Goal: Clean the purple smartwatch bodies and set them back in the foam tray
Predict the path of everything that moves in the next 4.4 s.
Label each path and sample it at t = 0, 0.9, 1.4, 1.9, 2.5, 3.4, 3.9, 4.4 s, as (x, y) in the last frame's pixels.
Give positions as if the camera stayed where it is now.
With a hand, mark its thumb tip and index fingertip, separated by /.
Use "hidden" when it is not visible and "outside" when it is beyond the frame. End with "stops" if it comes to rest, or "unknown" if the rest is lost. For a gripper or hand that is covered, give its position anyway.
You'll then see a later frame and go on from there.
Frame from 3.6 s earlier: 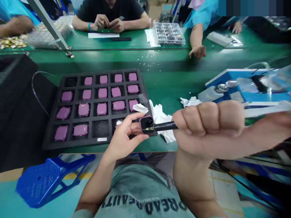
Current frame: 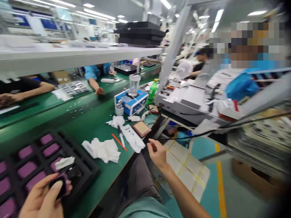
purple smartwatch body: hidden (63, 195) (64, 194) (65, 192) (66, 195) (65, 190) (67, 188) (75, 183)
black syringe applicator: (122, 139) (126, 129) (121, 122) (122, 121) (125, 120) (128, 117) hidden hidden
right hand: (151, 142)/(148, 140) (127, 131)/(127, 127) (119, 122)/(119, 121) unknown

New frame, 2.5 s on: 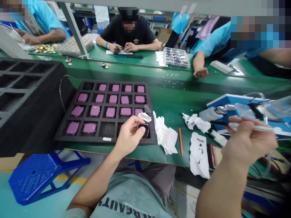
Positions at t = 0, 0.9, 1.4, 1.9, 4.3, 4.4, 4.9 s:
purple smartwatch body: (143, 130) (145, 127) (146, 126) (149, 128) (150, 128) (149, 128) (147, 133)
left hand: (148, 128)/(144, 125) (150, 127)/(144, 119) (152, 135)/(146, 121) (151, 139)/(149, 122) (151, 140)/(150, 122) (151, 141)/(150, 122) (152, 135)/(150, 129)
right hand: (243, 121)/(239, 119) (232, 120)/(228, 118) unknown

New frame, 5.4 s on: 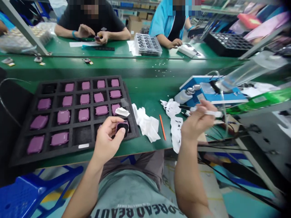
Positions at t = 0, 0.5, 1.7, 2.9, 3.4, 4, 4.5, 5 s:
purple smartwatch body: (122, 128) (90, 121) (107, 119) stops
purple smartwatch body: (60, 139) (60, 139) (59, 146) (95, 152) (85, 138) (81, 141) (134, 127) (134, 127)
black syringe applicator: (200, 111) (171, 116) (173, 120) (167, 117) stops
clear protective film: hidden hidden hidden hidden (128, 100) (109, 97) hidden hidden
crumpled white wipe: (152, 129) (152, 129) (152, 129) (152, 129) (152, 129) (152, 129) (152, 129) (160, 129)
left hand: (126, 129)/(122, 123) (106, 135)/(86, 115) (54, 151)/(58, 142) (88, 158)/(101, 144) (72, 144)/(83, 127) (74, 145)/(76, 130) (137, 137)/(131, 118) (135, 134)/(132, 118)
right hand: (204, 107)/(197, 101) (169, 118)/(167, 116) (168, 121)/(167, 117) (97, 141)/(88, 144) (132, 97)/(133, 98) (107, 102)/(105, 96) (163, 123)/(169, 118) (167, 125)/(171, 117)

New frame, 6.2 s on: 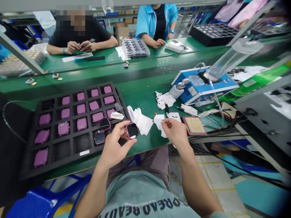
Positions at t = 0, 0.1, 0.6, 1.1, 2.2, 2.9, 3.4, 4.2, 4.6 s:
black syringe applicator: (167, 111) (167, 111) (167, 111) (181, 93) (164, 115) (157, 116) (157, 116) (155, 117) (154, 118)
crumpled white wipe: (160, 124) (156, 124) (150, 132) stops
right hand: (162, 123)/(160, 123) (158, 121)/(157, 121) (173, 128)/(174, 123) (180, 90)/(177, 91) (252, 101)/(196, 121) (208, 98)/(186, 120) (205, 97)/(186, 120) (201, 98)/(183, 120) (200, 98)/(181, 122)

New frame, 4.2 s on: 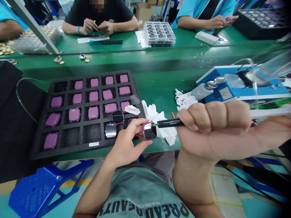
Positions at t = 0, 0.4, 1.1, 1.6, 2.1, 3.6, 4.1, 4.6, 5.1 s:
black syringe applicator: (200, 120) (199, 121) (200, 124) (201, 126) (201, 129) (206, 133) (206, 133) (208, 134) (210, 133)

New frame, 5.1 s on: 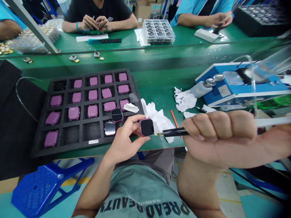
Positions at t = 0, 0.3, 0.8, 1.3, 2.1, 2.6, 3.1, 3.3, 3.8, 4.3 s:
black syringe applicator: (207, 129) (210, 129) (220, 123) (265, 86) (216, 88) (208, 90) (224, 104) (218, 108) (206, 108) (203, 109)

